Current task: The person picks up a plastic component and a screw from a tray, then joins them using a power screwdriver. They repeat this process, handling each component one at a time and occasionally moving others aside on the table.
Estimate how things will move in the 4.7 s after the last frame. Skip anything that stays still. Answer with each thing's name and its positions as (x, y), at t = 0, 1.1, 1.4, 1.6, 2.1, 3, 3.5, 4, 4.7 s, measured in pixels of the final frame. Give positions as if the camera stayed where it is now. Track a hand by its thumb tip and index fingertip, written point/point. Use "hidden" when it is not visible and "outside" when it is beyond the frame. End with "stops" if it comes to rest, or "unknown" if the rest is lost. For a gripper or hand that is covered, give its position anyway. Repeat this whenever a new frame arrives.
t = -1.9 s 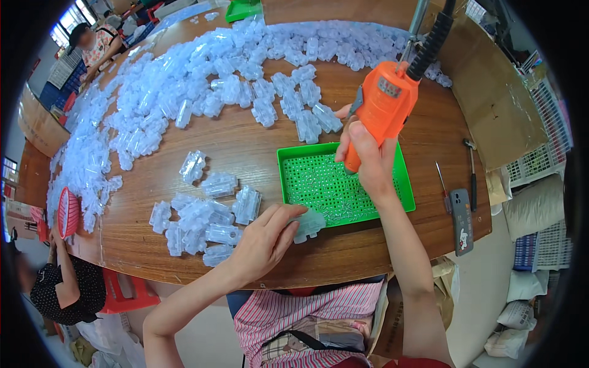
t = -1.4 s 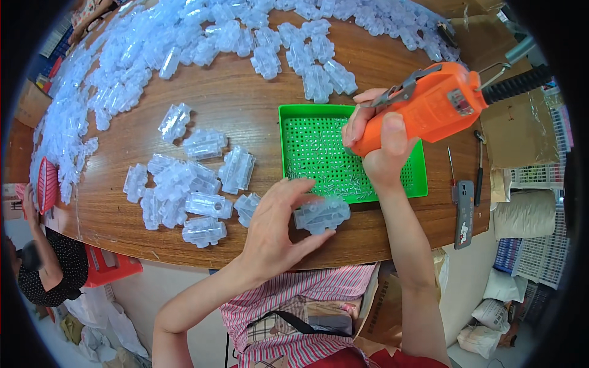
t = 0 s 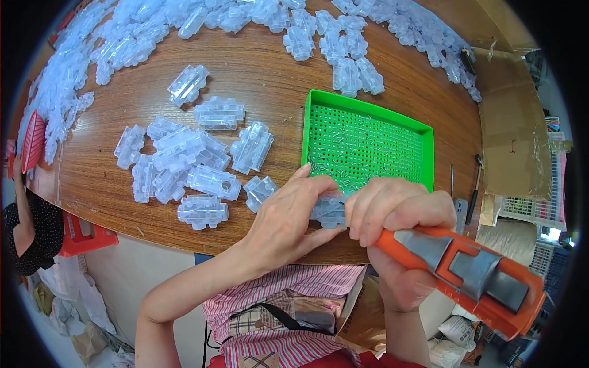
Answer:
orange power screwdriver: (456, 271) (462, 126) (452, 132) (448, 127) (478, 167) (465, 245) (479, 185) (450, 146) (469, 273)
clear plastic component: (330, 210) (278, 167) stops
clear plastic component: (298, 43) (300, 46) (313, 144) (327, 214) (334, 211) stops
left hand: (333, 227)/(332, 186) (288, 43)/(311, 39) (307, 169)/(338, 117) (318, 234)/(351, 185) (328, 229)/(336, 174) (332, 230)/(339, 184) (328, 233)/(349, 187) (324, 230)/(346, 179) (329, 230)/(336, 188)
right hand: (416, 313)/(391, 227) (445, 130)/(406, 96) (435, 134)/(394, 103) (430, 129)/(389, 98) (487, 181)/(426, 119) (495, 295)/(446, 187) (503, 220)/(443, 118) (436, 150)/(393, 114) (473, 333)/(452, 228)

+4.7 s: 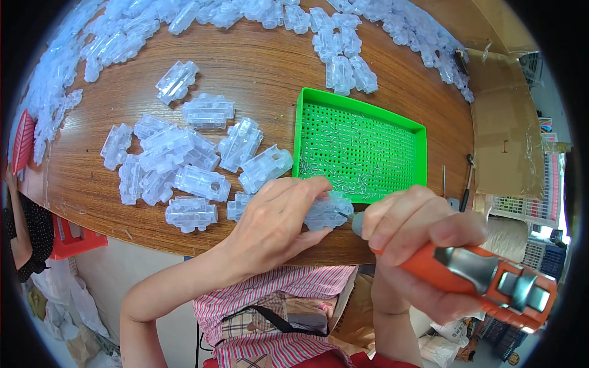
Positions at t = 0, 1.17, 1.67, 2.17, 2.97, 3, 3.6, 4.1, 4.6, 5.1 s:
orange power screwdriver: (469, 274) (482, 137) (473, 124) (453, 138) (447, 136) (446, 137) (478, 263) (447, 276) (483, 159) (470, 142)
clear plastic component: (328, 211) (242, 141) (242, 141) (242, 141) (242, 141) (242, 141) (242, 141) (242, 141) hidden hidden
clear plastic component: (340, 75) (340, 75) (341, 73) (332, 210) (332, 207) (332, 207) (327, 209) (320, 207) (286, 188) (247, 166)
clear plastic component: (327, 44) (327, 44) (327, 44) (327, 44) (327, 44) (327, 44) (327, 44) (327, 44) (327, 44) (304, 45)
left hand: (321, 230)/(328, 187) (240, 147)/(239, 112) (341, 74)/(320, 70) (319, 226)/(328, 204) (322, 225)/(332, 189) (322, 227)/(332, 187) (323, 225)/(327, 176) (324, 224)/(330, 178) (278, 133)/(265, 99) (298, 54)/(319, 55)
right hand: (473, 333)/(453, 230) (467, 143)/(428, 101) (445, 115)/(414, 96) (432, 139)/(389, 110) (428, 139)/(387, 112) (427, 140)/(387, 112) (480, 303)/(431, 205) (414, 327)/(368, 218) (493, 179)/(436, 112) (469, 155)/(407, 102)

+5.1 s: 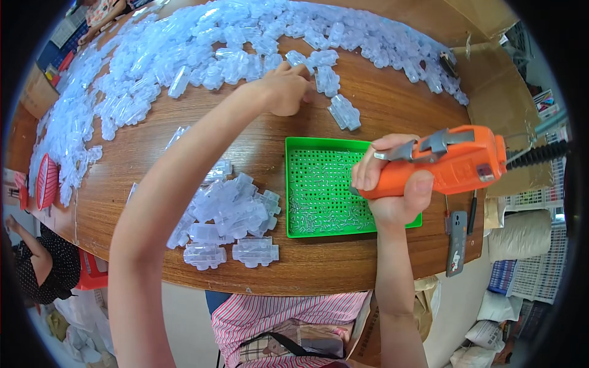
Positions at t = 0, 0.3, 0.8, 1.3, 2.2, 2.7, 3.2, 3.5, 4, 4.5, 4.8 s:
orange power screwdriver: (437, 166) (421, 155) (397, 150) (405, 160) (395, 306) (397, 283) (430, 152) (425, 153) (408, 140) (404, 141) (411, 150)
clear plastic component: (285, 95) (274, 98) (260, 98) (305, 247) (303, 248) (284, 211) (264, 170) (252, 147) stops
clear plastic component: hidden hidden hidden hidden hidden hidden hidden hidden (303, 209) (317, 243) (316, 242)
left hand: (284, 103)/(304, 99) (262, 106)/(287, 94) (271, 115)/(260, 86) (326, 263)/(313, 218) (325, 247)/(303, 195) (330, 246)/(309, 196) (259, 143)/(237, 130) (248, 79)/(220, 63) (298, 231)/(306, 183) (312, 260)/(318, 213) (312, 258)/(310, 212)
right hand: (432, 182)/(373, 140) (388, 163)/(356, 142) (357, 156)/(336, 144) (383, 176)/(340, 141) (377, 352)/(325, 263) (408, 334)/(333, 224) (440, 165)/(381, 126) (421, 170)/(364, 130) (390, 144)/(351, 127) (384, 143)/(350, 132) (397, 158)/(351, 129)

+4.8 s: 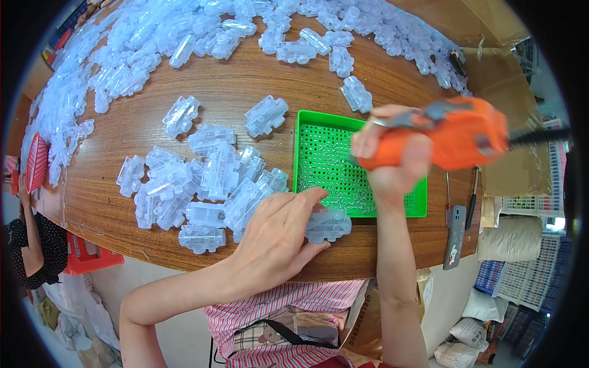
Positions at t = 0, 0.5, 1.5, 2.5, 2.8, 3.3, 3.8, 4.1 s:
orange power screwdriver: (437, 136) (452, 258) (465, 153) (464, 151) (461, 156) (450, 135) (432, 126) (431, 129)
clear plastic component: (266, 115) (266, 115) (272, 131) (269, 160) stops
clear plastic component: (181, 116) (181, 116) (181, 116) (195, 117) (197, 116) stops
clear plastic component: (295, 52) (295, 52) (295, 52) (295, 52) (299, 50) (341, 162) (336, 222) (338, 223)
left hand: (319, 242)/(323, 193) (321, 244)/(326, 198) (277, 150)/(271, 113) (198, 125)/(200, 86) (300, 58)/(294, 39) (323, 198)/(336, 136) (324, 241)/(333, 195) (327, 245)/(335, 209)
right hand: (426, 142)/(374, 108) (371, 243)/(376, 223) (482, 166)/(425, 113) (474, 172)/(417, 118) (464, 179)/(408, 124) (429, 143)/(382, 113) (408, 130)/(366, 111) (406, 136)/(365, 116)

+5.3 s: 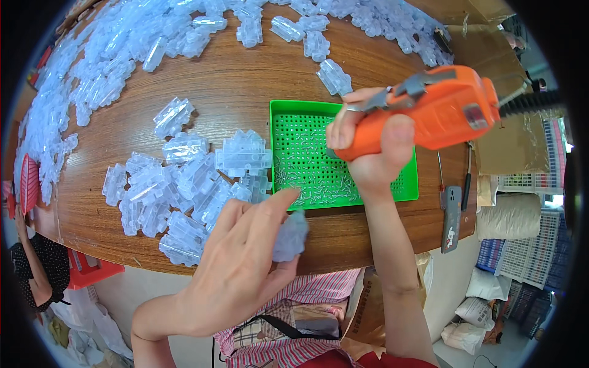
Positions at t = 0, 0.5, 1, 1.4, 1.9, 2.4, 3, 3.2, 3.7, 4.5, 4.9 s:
orange power screwdriver: (421, 113) (409, 111) (408, 119) (449, 153) (453, 143) (408, 106) (455, 202) (455, 288) (427, 294) (471, 173) (461, 145)
clear plastic component: (290, 236) (321, 226) (316, 218) (319, 216) (322, 205) (325, 221) (325, 221) (325, 220) (325, 221) (247, 149) (214, 119)
left hand: (287, 261)/(296, 191) (314, 242)/(326, 174) (312, 234)/(303, 153) (310, 233)/(312, 166) (316, 227)/(317, 179) (316, 238)/(321, 175) (315, 238)/(306, 175) (319, 236)/(309, 174) (322, 235)/(316, 183) (199, 121)/(189, 101) (201, 47)/(197, 17)
right hand: (404, 123)/(344, 95) (390, 116)/(340, 99) (387, 127)/(339, 101) (492, 191)/(399, 101) (493, 168)/(402, 96) (397, 107)/(343, 89) (508, 245)/(421, 151) (465, 349)/(412, 234) (406, 348)/(360, 240) (495, 197)/(429, 126) (468, 168)/(396, 106)

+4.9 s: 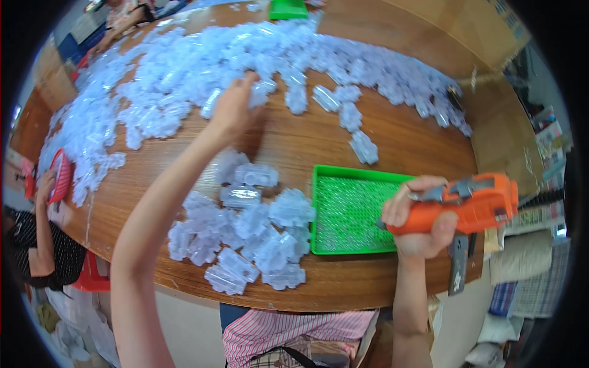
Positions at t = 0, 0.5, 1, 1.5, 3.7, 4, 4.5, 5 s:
orange power screwdriver: (453, 206) (430, 176) (424, 172) (455, 215) (447, 196) (450, 277) (430, 283) (461, 200)
clear plastic component: (257, 96) (348, 275) (349, 259) (350, 258) (350, 254) (349, 256) (345, 255) (357, 256)
left hand: (257, 106)/(256, 78) (350, 292)/(339, 257) (350, 276)/(340, 247) (355, 276)/(341, 247) (349, 267)/(355, 222) (350, 269)/(350, 217) (352, 269)/(353, 217) (359, 270)/(359, 233)
right hand: (456, 221)/(411, 180) (413, 177)/(384, 161) (391, 170)/(380, 170) (480, 232)/(419, 179) (446, 205)/(406, 172) (442, 296)/(414, 247) (407, 315)/(374, 253) (464, 203)/(422, 162)

